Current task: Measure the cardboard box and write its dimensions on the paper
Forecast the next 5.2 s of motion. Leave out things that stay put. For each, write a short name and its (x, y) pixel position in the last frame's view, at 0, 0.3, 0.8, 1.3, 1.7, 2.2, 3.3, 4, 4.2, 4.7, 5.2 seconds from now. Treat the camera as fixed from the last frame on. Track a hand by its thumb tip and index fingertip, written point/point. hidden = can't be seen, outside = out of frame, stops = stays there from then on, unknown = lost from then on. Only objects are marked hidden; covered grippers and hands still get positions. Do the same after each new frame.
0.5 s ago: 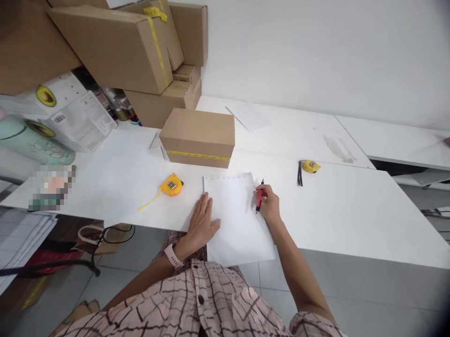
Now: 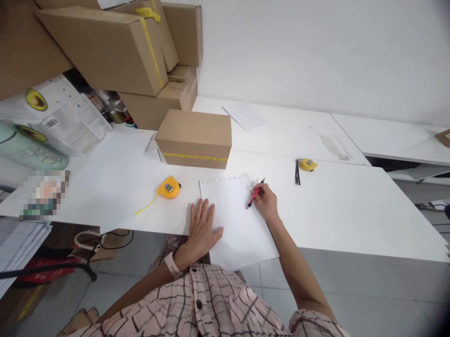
red and black pen: (255, 194) (255, 193) (283, 189) (265, 177) (264, 174) (263, 174) (264, 174) (264, 174) stops
left hand: (219, 226)/(214, 206) (237, 215)/(236, 195) (251, 209)/(251, 188) (256, 203)/(254, 185) stops
right hand: (254, 192)/(255, 189) (254, 192)/(255, 189) (273, 175)/(268, 181) (251, 171)/(254, 173) (253, 173)/(257, 178) (251, 173)/(256, 178) (252, 173)/(257, 178) stops

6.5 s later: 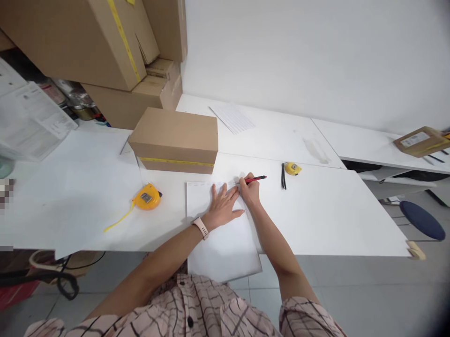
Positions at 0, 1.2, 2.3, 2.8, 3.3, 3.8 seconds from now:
left hand: (243, 210)/(243, 191) (244, 209)/(242, 192) (244, 209)/(242, 191) (244, 209)/(242, 191) (242, 209)/(242, 194) (154, 209)/(144, 193)
right hand: (241, 180)/(246, 184) (242, 180)/(245, 184) (241, 180)/(245, 183) (241, 181)/(245, 184) (249, 181)/(247, 178) (240, 194)/(237, 186)

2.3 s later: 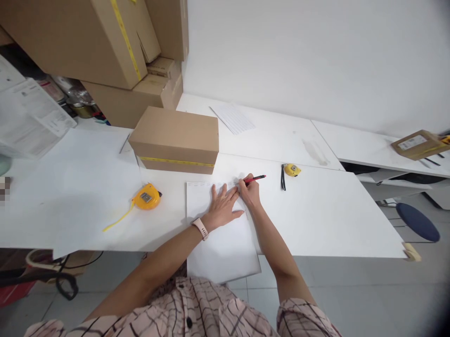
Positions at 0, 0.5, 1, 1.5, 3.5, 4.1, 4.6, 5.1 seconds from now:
orange-yellow tape measure with yellow strap: (147, 197) (147, 197) (147, 197) (151, 196) (152, 124) (143, 123) (143, 125) (145, 127)
red and black pen: (252, 179) (252, 178) (250, 188) (249, 184) (242, 209) stops
left hand: (243, 210)/(242, 192) (243, 210)/(242, 192) (242, 210)/(241, 195) (154, 209)/(143, 192) (145, 113)/(154, 117) (134, 109)/(145, 112) (133, 111)/(145, 117) (137, 112)/(147, 118)
right hand: (241, 181)/(245, 184) (241, 182)/(245, 185) (249, 182)/(247, 178) (240, 195)/(237, 186) (243, 128)/(242, 133) (243, 131)/(240, 140) (236, 134)/(236, 141) (236, 135)/(236, 143)

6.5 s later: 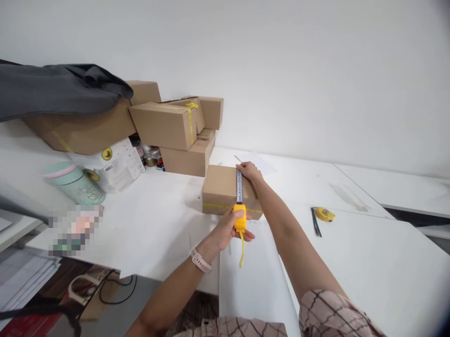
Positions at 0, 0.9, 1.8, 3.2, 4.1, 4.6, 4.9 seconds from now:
orange-yellow tape measure with yellow strap: (240, 217) (224, 255) (197, 169) (248, 175) (236, 205) (247, 208) (245, 209)
small cardboard box with yellow tape: (229, 191) (229, 191) (238, 181) (232, 182) (232, 176) stops
left hand: (245, 210)/(245, 212) (226, 270)/(224, 241) (200, 167)/(199, 165) (254, 171)/(245, 165) (240, 203)/(239, 198) (252, 209)/(242, 197) (251, 211)/(241, 198)
right hand: (236, 164)/(239, 171) (255, 236)/(247, 230) (258, 170)/(259, 167) (238, 159)/(248, 170) (240, 154)/(241, 162) stops

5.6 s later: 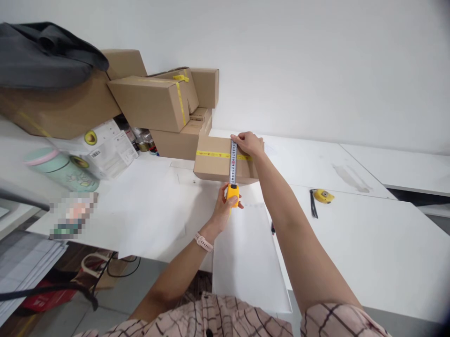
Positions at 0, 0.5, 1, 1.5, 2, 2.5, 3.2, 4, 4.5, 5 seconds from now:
orange-yellow tape measure with yellow strap: (233, 195) (227, 193) (185, 250) (197, 283) (200, 247) (184, 209) stops
red and black pen: (273, 228) (273, 228) (273, 228) (273, 228) (273, 228) (275, 219) (280, 234) (278, 232) stops
small cardboard box with yellow tape: (226, 159) (227, 159) (228, 172) (224, 166) stops
left hand: (238, 196)/(232, 184) (228, 190)/(232, 188) (174, 257)/(198, 227) (193, 306)/(208, 259) (204, 260)/(200, 220) (187, 215)/(183, 198) (227, 238)/(222, 215) (229, 244)/(227, 225) (230, 250)/(227, 217) (230, 249)/(225, 217)
right hand: (232, 135)/(238, 146) (233, 134)/(238, 148) (232, 152)/(235, 156) (259, 203)/(248, 201) (245, 227)/(244, 223) (278, 211)/(275, 206) (270, 227)/(275, 226) (270, 227)/(273, 224) stops

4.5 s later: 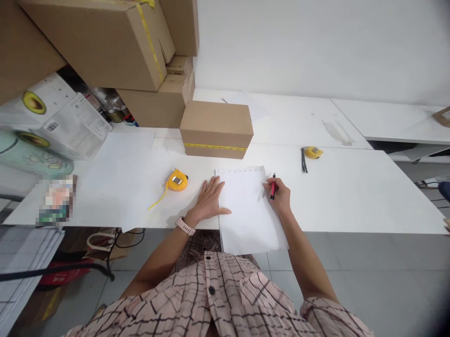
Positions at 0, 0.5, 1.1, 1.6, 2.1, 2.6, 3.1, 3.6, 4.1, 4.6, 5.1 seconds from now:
red and black pen: (273, 187) (272, 187) (286, 179) (231, 175) (227, 170) (225, 170) (225, 170) (225, 170) (227, 169) stops
left hand: (231, 211)/(225, 183) (231, 209)/(223, 183) (232, 210)/(223, 185) (225, 198)/(221, 183) (223, 195)/(222, 182) stops
right hand: (265, 184)/(268, 182) (264, 184)/(267, 182) (275, 168)/(267, 169) (218, 169)/(221, 170) (218, 170)/(222, 173) (218, 170)/(222, 174) (218, 171)/(222, 174) (218, 171)/(223, 174) stops

